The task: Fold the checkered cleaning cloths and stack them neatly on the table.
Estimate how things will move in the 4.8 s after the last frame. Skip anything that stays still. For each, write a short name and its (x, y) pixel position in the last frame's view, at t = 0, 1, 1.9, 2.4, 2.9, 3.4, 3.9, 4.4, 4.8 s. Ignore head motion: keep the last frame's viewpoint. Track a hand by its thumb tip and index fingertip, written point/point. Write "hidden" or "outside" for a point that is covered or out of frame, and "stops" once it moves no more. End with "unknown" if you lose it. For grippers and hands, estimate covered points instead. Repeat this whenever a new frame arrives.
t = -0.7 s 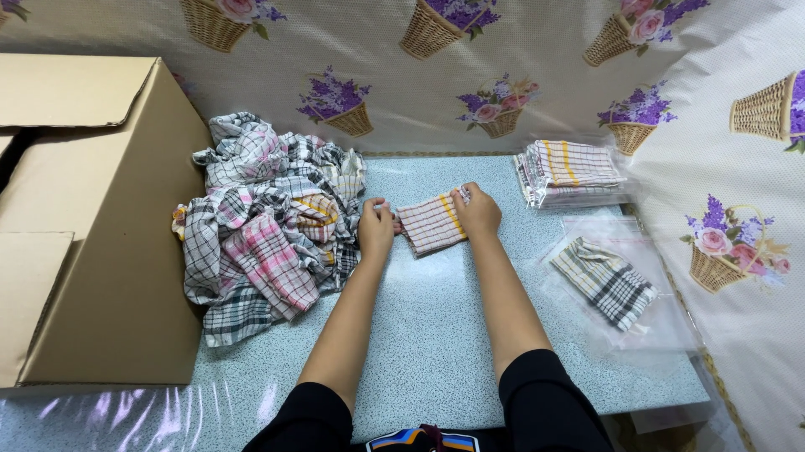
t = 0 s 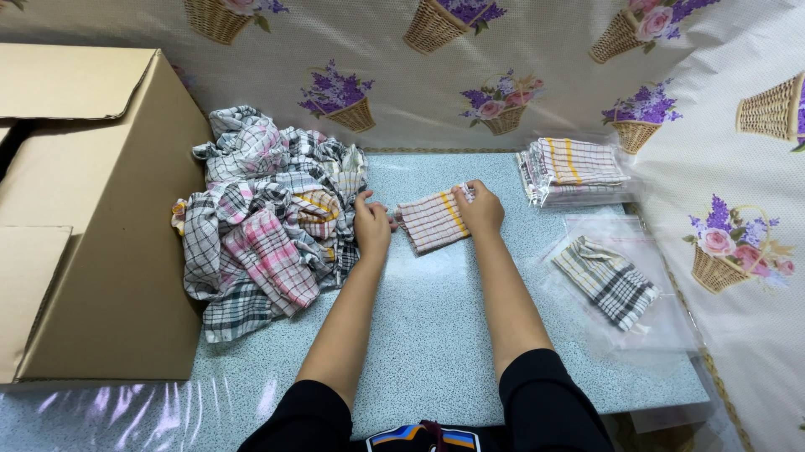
folded checkered cloth with yellow stripes: (435, 220) (439, 218) (445, 215) (435, 217) (433, 218) (443, 215) (441, 213) (432, 190) (429, 188)
left hand: (374, 207)/(372, 196) (412, 208)/(405, 190) (429, 235)/(411, 205) (438, 234)/(411, 205) (402, 216)/(398, 197) (425, 225)/(415, 206) (421, 225)/(413, 205) (407, 221)/(410, 210) (410, 219)/(408, 217)
right hand: (455, 191)/(465, 189) (463, 191)/(465, 189) (421, 230)/(410, 215) (435, 204)/(438, 182) (442, 207)/(456, 189) (428, 209)/(434, 193) (455, 210)/(455, 193) (472, 196)/(472, 193) (468, 207)/(465, 200)

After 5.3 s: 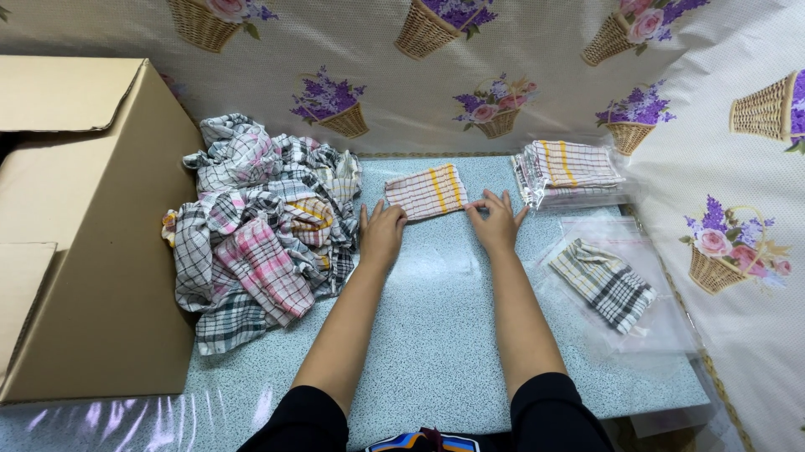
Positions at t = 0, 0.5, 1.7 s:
right hand: (468, 208)/(469, 209) (469, 209)/(468, 208) (486, 205)/(487, 208)

